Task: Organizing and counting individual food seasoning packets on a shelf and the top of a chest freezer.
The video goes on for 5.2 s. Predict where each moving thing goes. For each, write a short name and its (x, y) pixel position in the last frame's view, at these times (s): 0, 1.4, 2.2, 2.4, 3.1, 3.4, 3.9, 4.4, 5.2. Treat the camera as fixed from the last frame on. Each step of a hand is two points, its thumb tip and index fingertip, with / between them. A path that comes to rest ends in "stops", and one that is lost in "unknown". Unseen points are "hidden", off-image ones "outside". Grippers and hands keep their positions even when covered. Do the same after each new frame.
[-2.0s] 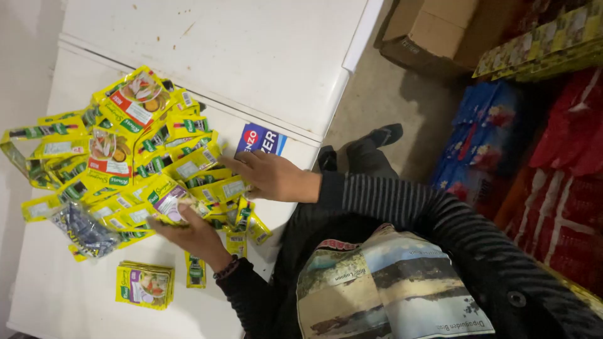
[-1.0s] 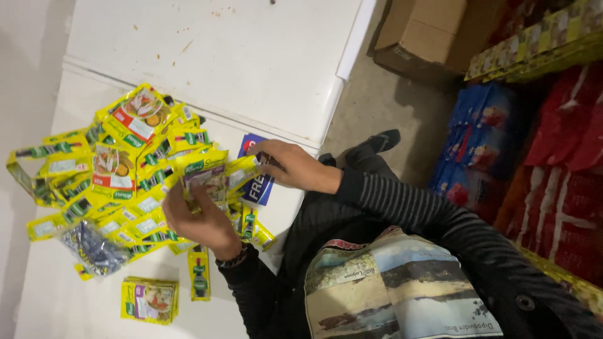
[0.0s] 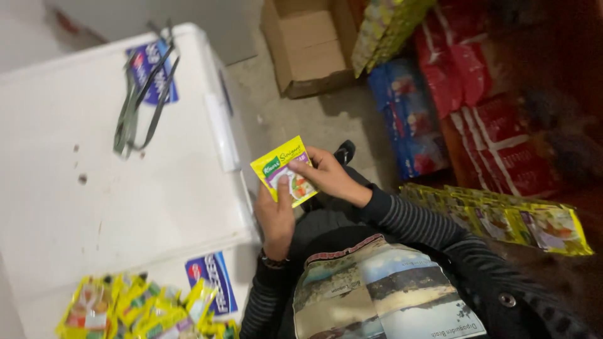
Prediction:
yellow Knorr packet with purple label: (286, 173) outside outside outside outside stops
yellow Knorr packet with purple label: (177, 329) (177, 329) (177, 329) (177, 329) (177, 329) (177, 329) (177, 329) (177, 329) (182, 285)
left hand: (283, 178)/(280, 171) (586, 0)/outside outside outside outside (602, 7)/outside (407, 110)/(409, 82) (310, 181)/(288, 163) (207, 290)/(187, 294)
right hand: (290, 168)/(284, 166) outside outside outside outside outside (461, 89)/(472, 79) (325, 176)/(337, 172) (240, 273)/(231, 268)

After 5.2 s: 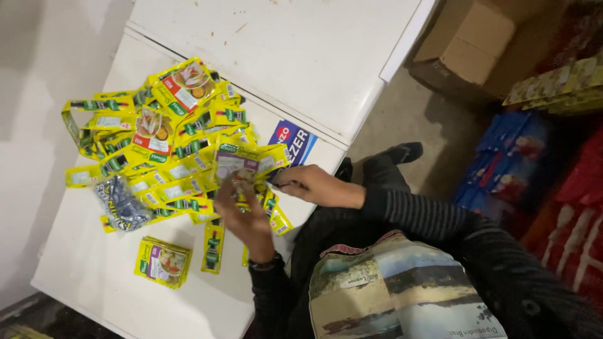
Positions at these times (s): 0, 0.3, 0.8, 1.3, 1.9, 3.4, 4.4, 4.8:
yellow Knorr packet with purple label: (236, 167) (240, 172) (285, 156) (345, 146) (465, 121) outside outside outside
left hand: (248, 187)/(233, 178) (238, 183)/(211, 174) (297, 174)/(282, 160) (328, 146)/(329, 141) (435, 138)/(439, 126) outside outside outside
right hand: (283, 192)/(277, 183) (270, 192)/(265, 184) (295, 164)/(287, 158) (352, 144)/(343, 139) (457, 150)/(457, 137) outside outside outside

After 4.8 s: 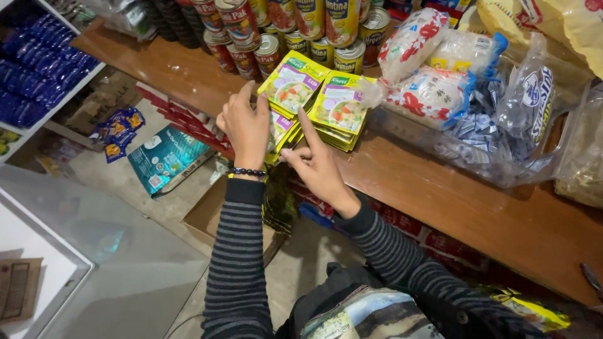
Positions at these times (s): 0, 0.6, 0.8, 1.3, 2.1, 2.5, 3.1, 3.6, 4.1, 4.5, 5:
yellow Knorr packet with red label: outside outside outside outside outside outside outside outside outside (238, 337) (283, 270)
left hand: (263, 95)/(252, 84) (228, 294)/(216, 285) outside outside outside outside outside outside outside (236, 327)/(226, 305) (280, 292)/(255, 262)
right hand: (286, 153)/(303, 109) (263, 270)/(260, 263) outside outside outside outside outside outside outside outside/(259, 312) (324, 278)/(318, 270)

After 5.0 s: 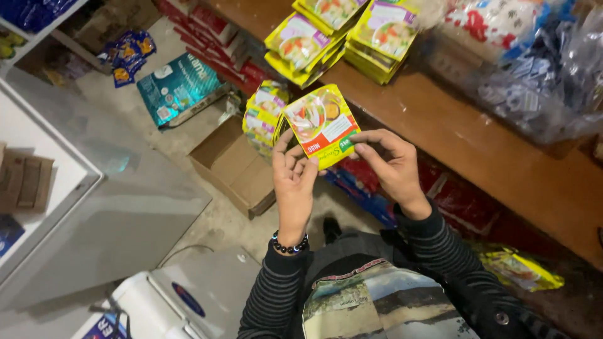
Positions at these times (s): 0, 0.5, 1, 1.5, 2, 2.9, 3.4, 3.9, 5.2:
yellow Knorr packet with red label: (322, 126) (350, 85) (416, 39) (440, 23) (432, 23) (333, 33) stops
left hand: (313, 158)/(290, 131) (329, 128)/(312, 94) (366, 67)/(372, 38) (388, 53)/(392, 24) (389, 60)/(390, 28) (317, 166)/(314, 149) (282, 224)/(269, 207) (283, 307)/(259, 296) outside
right hand: (359, 146)/(354, 138) (378, 123)/(376, 109) (414, 90)/(419, 75) (426, 79)/(434, 63) (421, 78)/(428, 62) (356, 171)/(354, 159) (299, 218)/(290, 205) (296, 291)/(279, 278) outside

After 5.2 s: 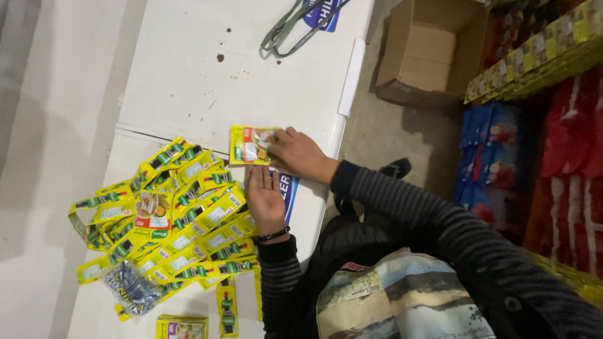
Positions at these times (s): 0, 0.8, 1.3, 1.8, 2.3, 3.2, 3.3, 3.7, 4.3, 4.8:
yellow Knorr packet with red label: (254, 146) (351, 142) (445, 138) outside outside outside outside outside stops
left hand: (252, 173)/(252, 164) (332, 143)/(338, 138) (417, 131)/(412, 125) (532, 113)/(535, 107) outside outside outside outside outside outside
right hand: (273, 161)/(271, 149) (350, 141)/(348, 135) (439, 116)/(425, 123) (550, 136)/outside outside outside outside outside outside outside

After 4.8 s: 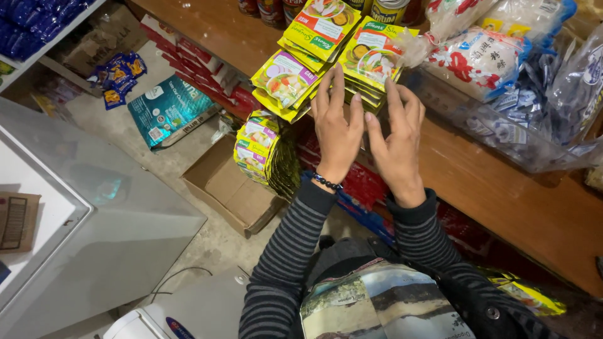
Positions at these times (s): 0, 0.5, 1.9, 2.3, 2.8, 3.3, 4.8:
yellow Knorr packet with red label: outside outside outside outside outside outside (278, 243)
left hand: (359, 97)/(338, 66) (361, 99)/(341, 68) outside outside outside outside (286, 255)/(277, 244)
right hand: (370, 117)/(390, 80) (373, 118)/(391, 82) outside outside outside outside (298, 211)/(289, 211)

